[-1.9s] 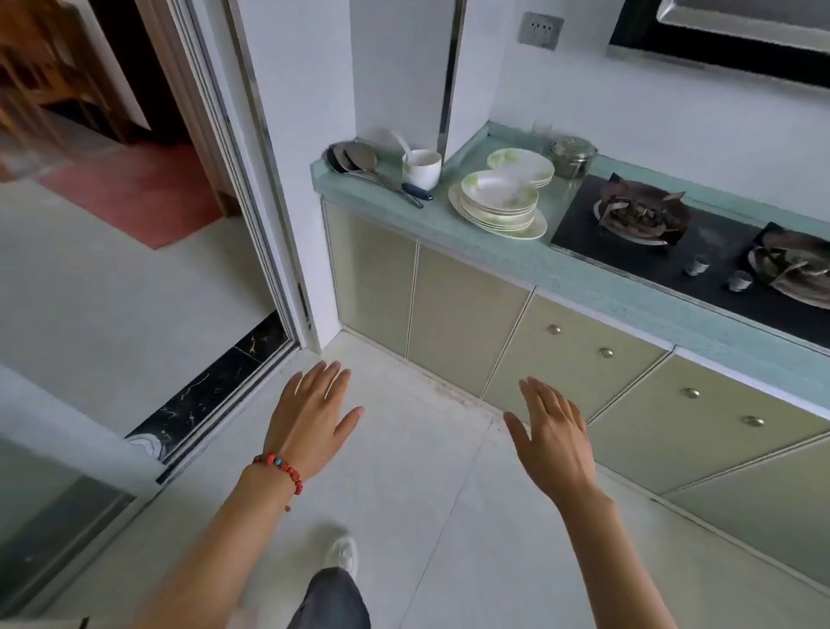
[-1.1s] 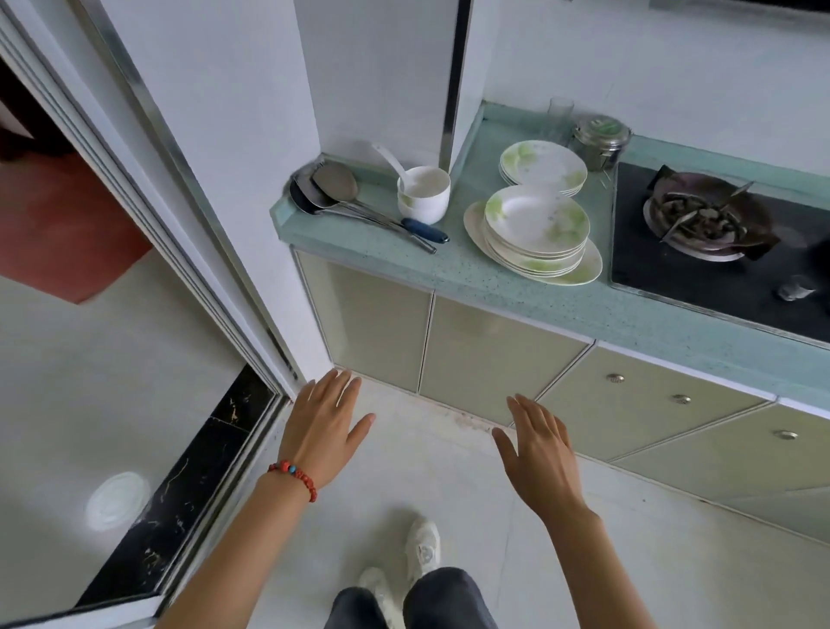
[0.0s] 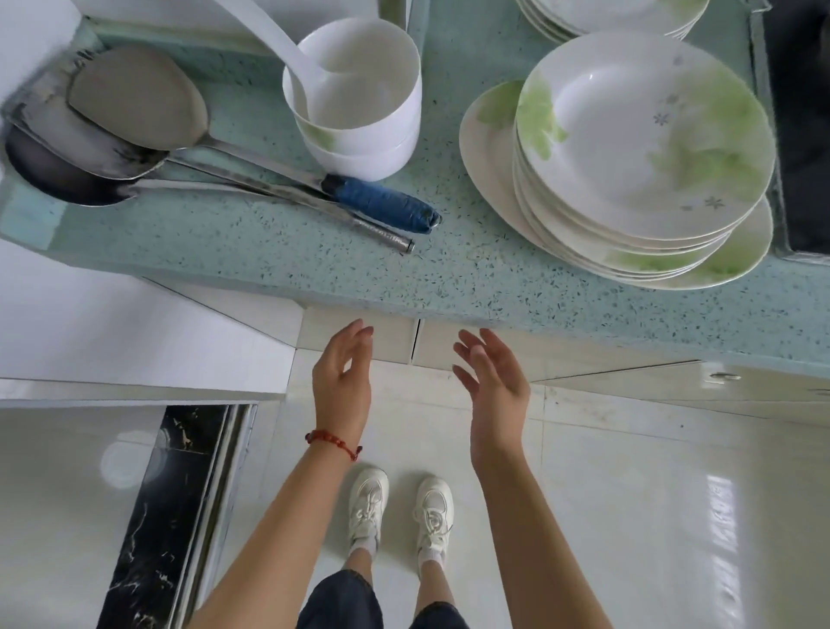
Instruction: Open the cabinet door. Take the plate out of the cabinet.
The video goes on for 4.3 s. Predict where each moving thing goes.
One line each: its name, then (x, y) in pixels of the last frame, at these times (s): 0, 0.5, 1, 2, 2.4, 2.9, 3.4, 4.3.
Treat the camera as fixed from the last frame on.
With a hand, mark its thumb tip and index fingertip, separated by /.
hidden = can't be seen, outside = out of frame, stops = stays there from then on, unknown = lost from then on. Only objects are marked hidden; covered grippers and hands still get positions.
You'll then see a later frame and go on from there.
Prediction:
pale green cabinet door: (340, 329) (336, 332) (251, 341) (218, 409) (193, 413) (154, 425) stops
pale green cabinet door: (532, 355) (533, 357) (570, 400) (590, 446) (601, 453) (629, 422) stops
left hand: (367, 337)/(372, 323) (390, 325)/(385, 314) (335, 436)/(327, 442) (146, 572)/(143, 569) (85, 620)/(70, 587) outside/(254, 609) (395, 519)/(367, 485) (434, 372)/(427, 352)
right hand: (472, 350)/(474, 330) (457, 342)/(465, 338) (475, 459)/(480, 484) outside outside outside (555, 535)/(573, 501) (499, 381)/(511, 367)

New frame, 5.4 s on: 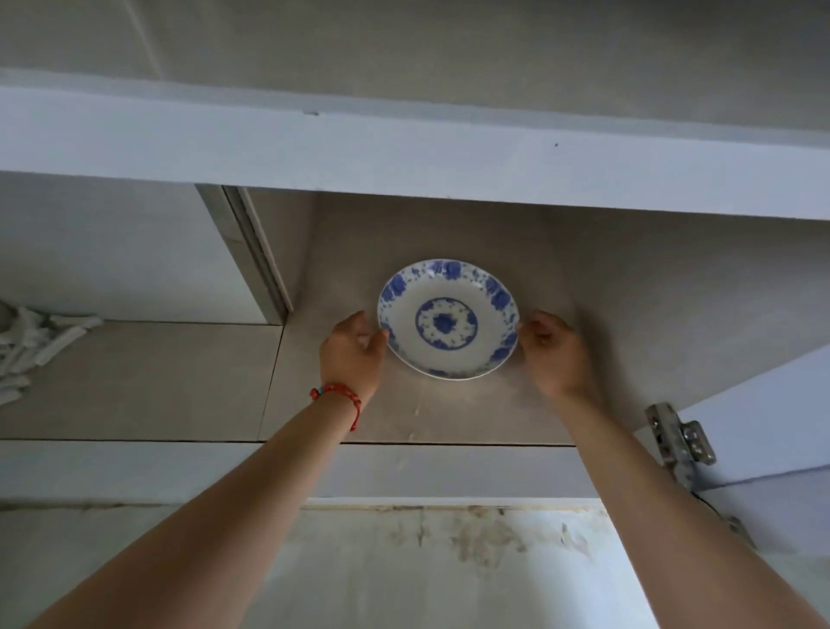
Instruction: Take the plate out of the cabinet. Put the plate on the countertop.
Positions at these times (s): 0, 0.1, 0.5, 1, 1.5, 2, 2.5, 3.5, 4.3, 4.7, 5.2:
blue and white floral plate: (447, 319) (447, 318) (449, 331) (442, 402) outside hidden hidden hidden hidden hidden hidden
left hand: (384, 331)/(378, 333) (387, 333)/(392, 328) (388, 341)/(397, 318) (351, 413)/(358, 374) (272, 620)/(282, 544) unknown
right hand: (517, 329)/(518, 321) (515, 327)/(513, 319) (512, 347)/(513, 335) (534, 429)/(531, 395) outside/(596, 587) unknown

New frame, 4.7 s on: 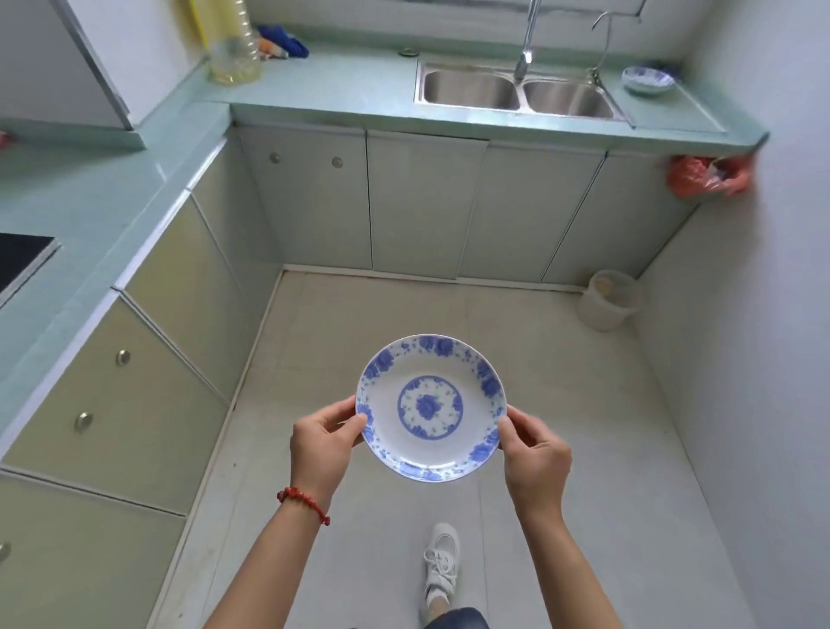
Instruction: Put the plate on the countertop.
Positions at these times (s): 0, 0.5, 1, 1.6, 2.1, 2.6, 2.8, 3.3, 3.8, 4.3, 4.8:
blue and white floral plate: (431, 407) (480, 250) (454, 155) (417, 106) (352, 126) (252, 140) (201, 137) (127, 141) (86, 162) (65, 184) (42, 184)
left hand: (362, 417)/(364, 396) (427, 260)/(428, 245) (412, 165)/(416, 151) (386, 126)/(387, 105) (339, 157)/(328, 144) (240, 179)/(239, 154) (188, 175)/(178, 159) (113, 173)/(97, 155) (75, 185)/(58, 184) (52, 208)/(37, 210) (29, 207)/(13, 211)
right hand: (497, 417)/(494, 404) (531, 254)/(533, 239) (493, 159)/(493, 145) (448, 100)/(446, 89) (370, 109)/(366, 102) (270, 122)/(268, 117) (223, 120)/(217, 106) (152, 123)/(143, 117) (115, 140)/(104, 142) (93, 160)/(86, 161) (73, 160)/(66, 161)

